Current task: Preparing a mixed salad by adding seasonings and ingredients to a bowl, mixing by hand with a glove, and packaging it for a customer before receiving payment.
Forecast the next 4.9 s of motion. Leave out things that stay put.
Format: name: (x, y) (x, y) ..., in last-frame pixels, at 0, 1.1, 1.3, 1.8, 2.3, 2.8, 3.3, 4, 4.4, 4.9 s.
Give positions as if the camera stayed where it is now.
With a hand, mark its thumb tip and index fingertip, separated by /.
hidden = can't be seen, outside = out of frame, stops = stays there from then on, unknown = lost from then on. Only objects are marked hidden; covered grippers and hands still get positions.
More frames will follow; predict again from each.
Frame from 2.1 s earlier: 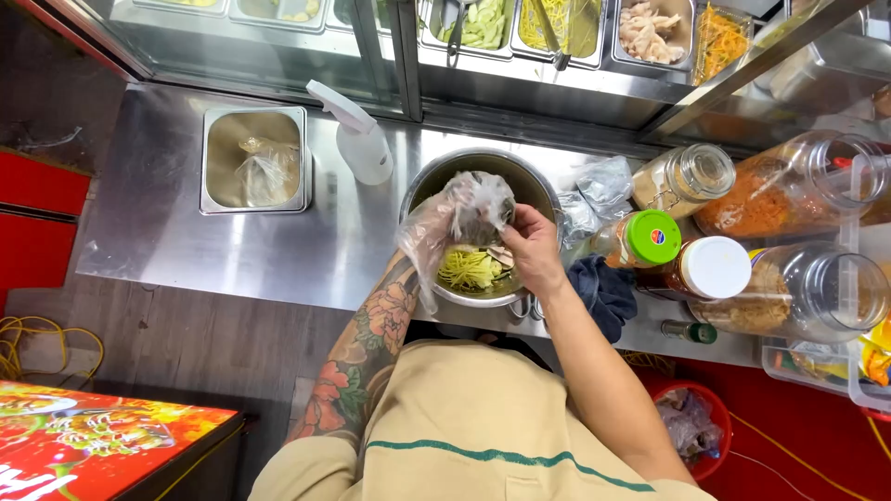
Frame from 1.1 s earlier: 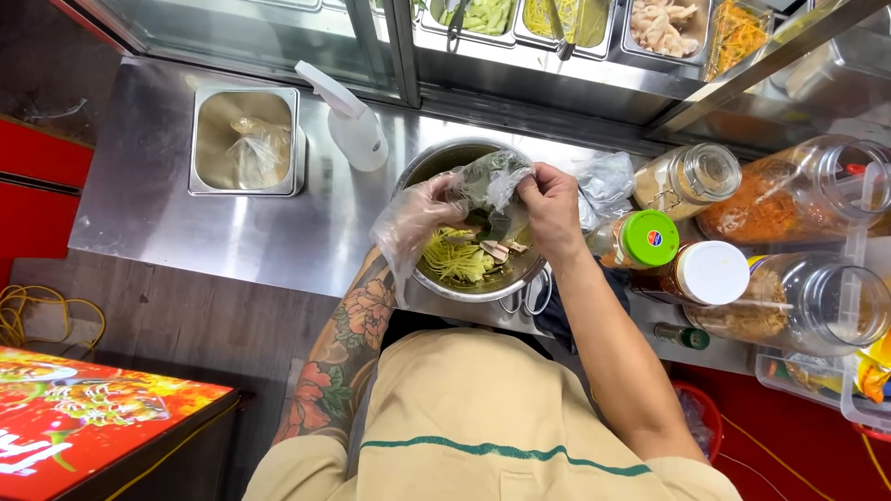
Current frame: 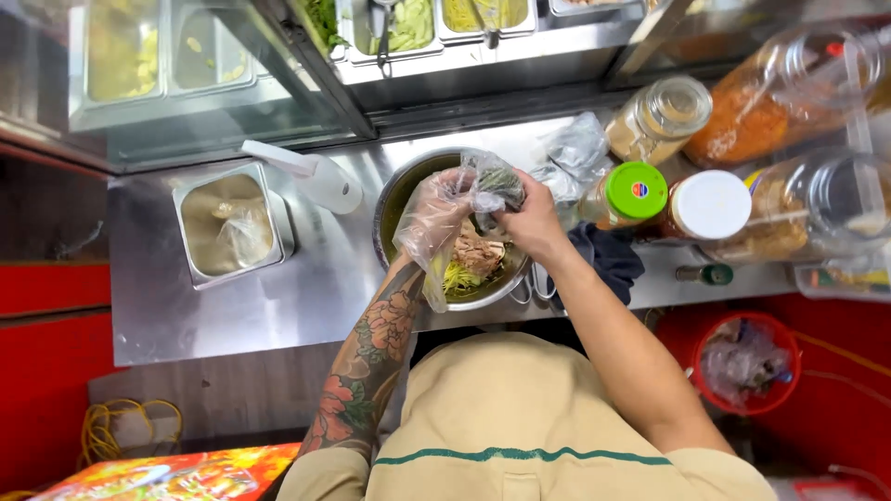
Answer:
clear plastic bag with leaf wrapper: (491, 188) (731, 357) (746, 366) stops
clear disposable glove: (433, 220) (443, 265) (445, 273) (459, 254) (445, 243) (453, 271) (437, 257) (437, 248) (442, 238) (448, 252)
shredded mango and meat salad: (471, 262) (471, 262) (471, 262) (479, 231) (468, 235) (477, 244) (480, 246) (491, 239) (488, 238) (505, 228)
right hand: (498, 207)/(493, 178) (744, 386)/(742, 390) (705, 369)/(701, 369) (646, 350)/(643, 347) (634, 304)/(641, 295) (606, 280)/(613, 270) (609, 261)/(615, 261) (615, 262)/(620, 263) stops

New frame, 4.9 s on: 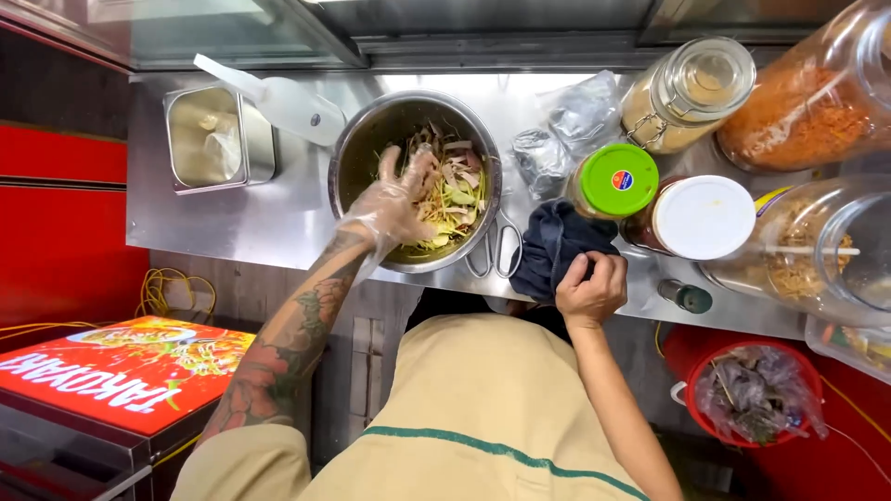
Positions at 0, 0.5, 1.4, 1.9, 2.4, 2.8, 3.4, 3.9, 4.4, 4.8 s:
clear disposable glove: (388, 209) (394, 217) (388, 202) (371, 213) (377, 205) (351, 197) (385, 157) (396, 156) (409, 144) (149, 133)
shredded mango and meat salad: (445, 195) (442, 189) (440, 193) (433, 191) (434, 187) (412, 188) (412, 173) stops
left hand: (435, 228)/(423, 172) (438, 210)/(413, 188) (414, 201)/(410, 149) (414, 204)/(400, 188) (414, 211)/(405, 179) (389, 194)/(387, 163) (413, 140)/(422, 155) (409, 148)/(415, 124) (398, 215)/(406, 173) (117, 198)/(118, 180)
right hand: (583, 256)/(591, 257) (583, 257)/(591, 258) (583, 258)/(592, 258) (583, 256)/(591, 257) (582, 256)/(590, 257) (569, 267)/(587, 264) (353, 179)/(367, 169) (410, 152)/(388, 150) (421, 117)/(401, 118) (143, 102)/(154, 132)

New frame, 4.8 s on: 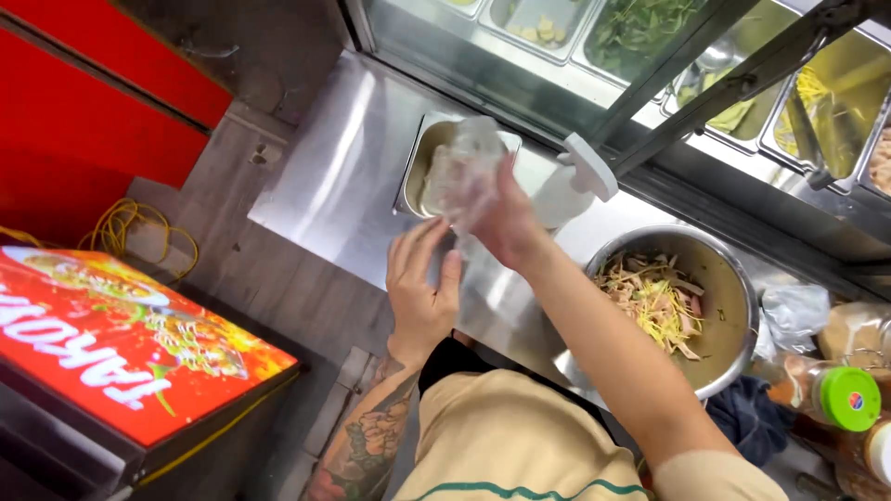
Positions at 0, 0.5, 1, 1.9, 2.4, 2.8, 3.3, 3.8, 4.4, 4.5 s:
clear jar of orange seasoning: (800, 385) (800, 385) (800, 385) (721, 402) (584, 380) (608, 331) (667, 338) (655, 335) (648, 339) (642, 339)
green jar lid: (851, 398) (851, 398) (851, 398) outside (806, 373) stops
small white measuring spoon: hidden hidden hidden hidden (640, 414) hidden hidden hidden (691, 371) (693, 376)
clear disposable glove: (466, 174) (458, 153) (453, 164) (449, 173) stops
left hand: (465, 249)/(458, 224) (482, 172)/(461, 176) (438, 202)/(430, 186) (805, 455)/(785, 377) (616, 388)/(630, 359) (627, 341)/(648, 315) (688, 365)/(705, 310) (683, 343)/(679, 301) (674, 327)/(673, 326) (665, 328)/(663, 327)
right hand: (520, 161)/(460, 169) (585, 261)/(553, 248) outside outside (739, 380)/(809, 365) (814, 428)/(853, 407) (735, 422)/(729, 408) (725, 397)/(719, 388) (712, 380)/(704, 380) (721, 372)/(706, 378)

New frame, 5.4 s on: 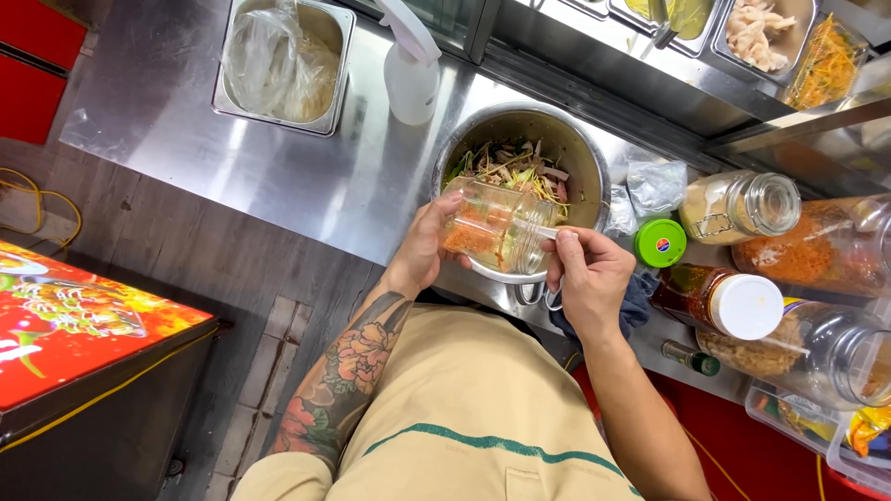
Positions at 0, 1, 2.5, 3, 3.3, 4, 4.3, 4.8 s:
clear jar of orange seasoning: (497, 227) (403, 214) (392, 214) (392, 215) (394, 210) (446, 213) (454, 228) (489, 241)
small white measuring spoon: (535, 228) (570, 186) (567, 212) (595, 210) (562, 155) (498, 226) (505, 241) (563, 257)
left hand: (453, 197)/(478, 194) (349, 194)/(379, 180) (327, 199)/(369, 191) (334, 196)/(372, 188) (333, 188)/(375, 183) (416, 177)/(455, 183) (438, 197)/(488, 213) (502, 218)/(537, 224)
right hand: (564, 233)/(552, 235) (601, 200)/(590, 201) (588, 224)/(579, 226) (618, 225)/(607, 225) (585, 176)/(583, 173) (538, 245)/(532, 235) (639, 233)/(684, 229) (656, 267)/(702, 242)

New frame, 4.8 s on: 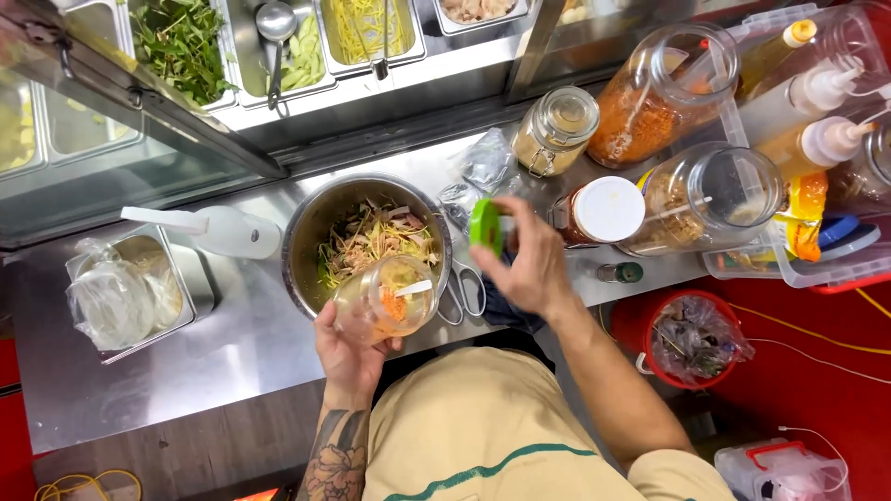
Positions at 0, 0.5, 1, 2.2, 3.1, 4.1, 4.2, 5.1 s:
clear jar of orange seasoning: (383, 301) (474, 264) (515, 211) stops
green jar lid: (486, 230) (528, 254) (533, 199) stops
hinged glass jar lid: (568, 116) (568, 116) (564, 112) (549, 65) stops
left hand: (328, 301)/(371, 279) (447, 257)/(455, 235) (448, 255)/(436, 231) (525, 173)/(509, 153) (492, 198)/(479, 178) (317, 298)/(311, 285) (316, 303)/(310, 290) (320, 320)/(315, 306)
right hand: (472, 251)/(497, 204) (510, 275)/(519, 215) (519, 173)/(537, 123) (574, 148)/(566, 148) (564, 142)/(568, 139) (570, 133)/(574, 128) (582, 122)/(579, 124) (576, 140)/(573, 135)

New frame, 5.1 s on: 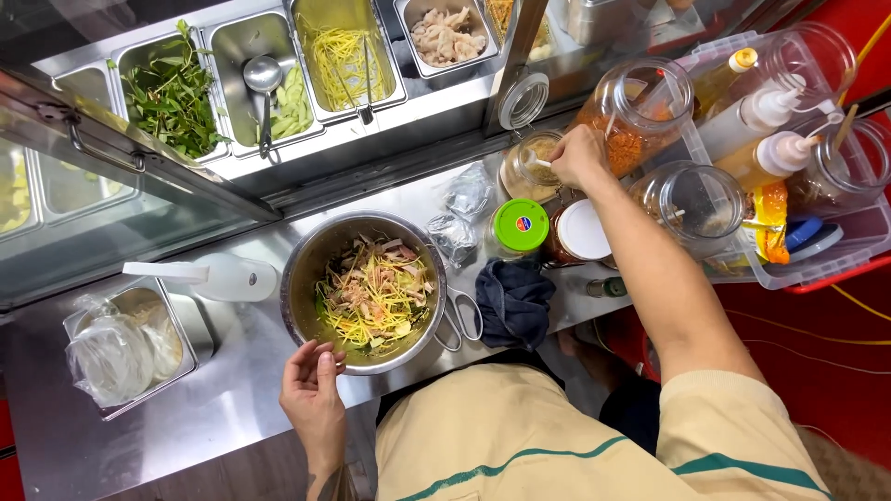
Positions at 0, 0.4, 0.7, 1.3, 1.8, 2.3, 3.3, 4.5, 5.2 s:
white plastic spoon: (543, 163) (552, 163) (542, 169) (401, 267) (377, 280) (402, 253) (361, 260) (391, 248) (413, 294)
left hand: (324, 355)/(318, 342) (334, 351)/(328, 338) (297, 358)/(289, 352) (301, 368)/(288, 367) (302, 372)/(288, 372) (300, 365)/(288, 364) (298, 364)/(285, 363) (296, 365)/(283, 364) (313, 341)/(331, 341)
right hand: (554, 164)/(551, 160) (572, 167)/(569, 163) (572, 184)/(573, 176) (434, 276)/(432, 269) (407, 284)/(411, 277) (436, 263)/(436, 256) (397, 257)/(396, 252) (423, 265)/(422, 261) (443, 322)/(437, 319)

